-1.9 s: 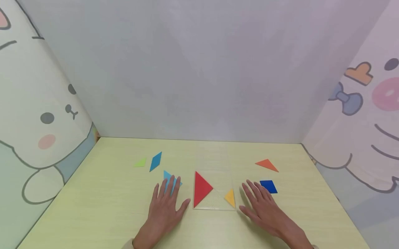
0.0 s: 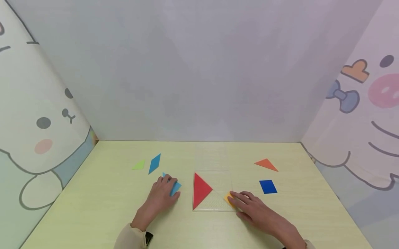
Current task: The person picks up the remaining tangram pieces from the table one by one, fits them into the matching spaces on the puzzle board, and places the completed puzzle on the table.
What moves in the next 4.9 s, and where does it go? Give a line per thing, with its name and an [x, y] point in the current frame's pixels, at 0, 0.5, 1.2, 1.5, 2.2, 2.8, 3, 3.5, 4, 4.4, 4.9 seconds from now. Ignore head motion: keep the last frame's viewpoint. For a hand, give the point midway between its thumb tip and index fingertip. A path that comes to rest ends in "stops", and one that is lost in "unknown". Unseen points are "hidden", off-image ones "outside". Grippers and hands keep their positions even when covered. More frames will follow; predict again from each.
large light blue triangle: [172, 185] [172, 187] [173, 189] [172, 192] stops
left hand: [177, 190] [177, 189] [175, 189] [174, 191] [174, 193] [174, 194] [173, 194] [172, 195] [171, 196] [171, 195] [171, 190]

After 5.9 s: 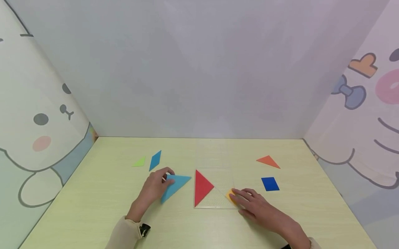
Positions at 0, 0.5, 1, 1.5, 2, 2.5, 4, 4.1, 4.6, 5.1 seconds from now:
large light blue triangle: [173, 185] [176, 182] [184, 181] [193, 183] [202, 186] [209, 192] [217, 200] stops
left hand: [173, 182] [177, 179] [184, 177] [194, 178] [203, 183] [210, 189] [222, 196] [222, 196] [220, 196] [218, 194]

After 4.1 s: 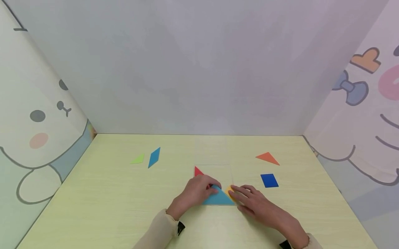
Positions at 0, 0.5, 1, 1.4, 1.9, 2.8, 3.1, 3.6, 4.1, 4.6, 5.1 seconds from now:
left hand: [221, 193] [219, 193] [217, 191] [216, 192] [216, 192] [214, 195] [213, 193] [207, 186] [198, 177] [191, 171] [186, 166]

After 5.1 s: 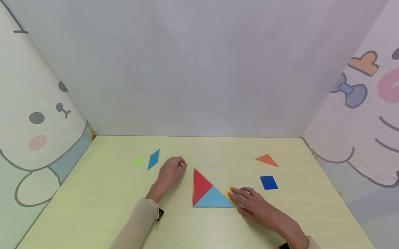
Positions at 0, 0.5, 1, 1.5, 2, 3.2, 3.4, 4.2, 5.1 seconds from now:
left hand: [185, 168] [178, 162] [171, 159] [164, 158] [158, 158] [152, 159] [152, 160] [155, 158] [159, 157]

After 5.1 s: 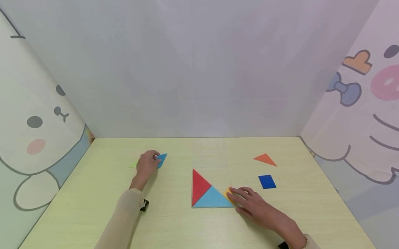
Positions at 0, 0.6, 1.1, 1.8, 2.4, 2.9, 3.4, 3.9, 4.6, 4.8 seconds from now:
blue parallelogram: [158, 161] [168, 161] [174, 160] [185, 161] [194, 163] [198, 165] [202, 168] [205, 169] stops
left hand: [158, 159] [168, 159] [175, 158] [187, 160] [196, 162] [202, 165] [206, 167] [209, 168] [210, 171] [210, 172]

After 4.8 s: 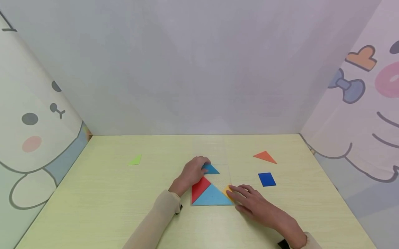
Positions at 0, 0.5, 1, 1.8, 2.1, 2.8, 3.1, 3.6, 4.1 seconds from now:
left hand: [209, 170] [210, 170] [210, 171] [210, 171] [211, 173] [210, 172] [210, 172] [208, 173] [207, 178]

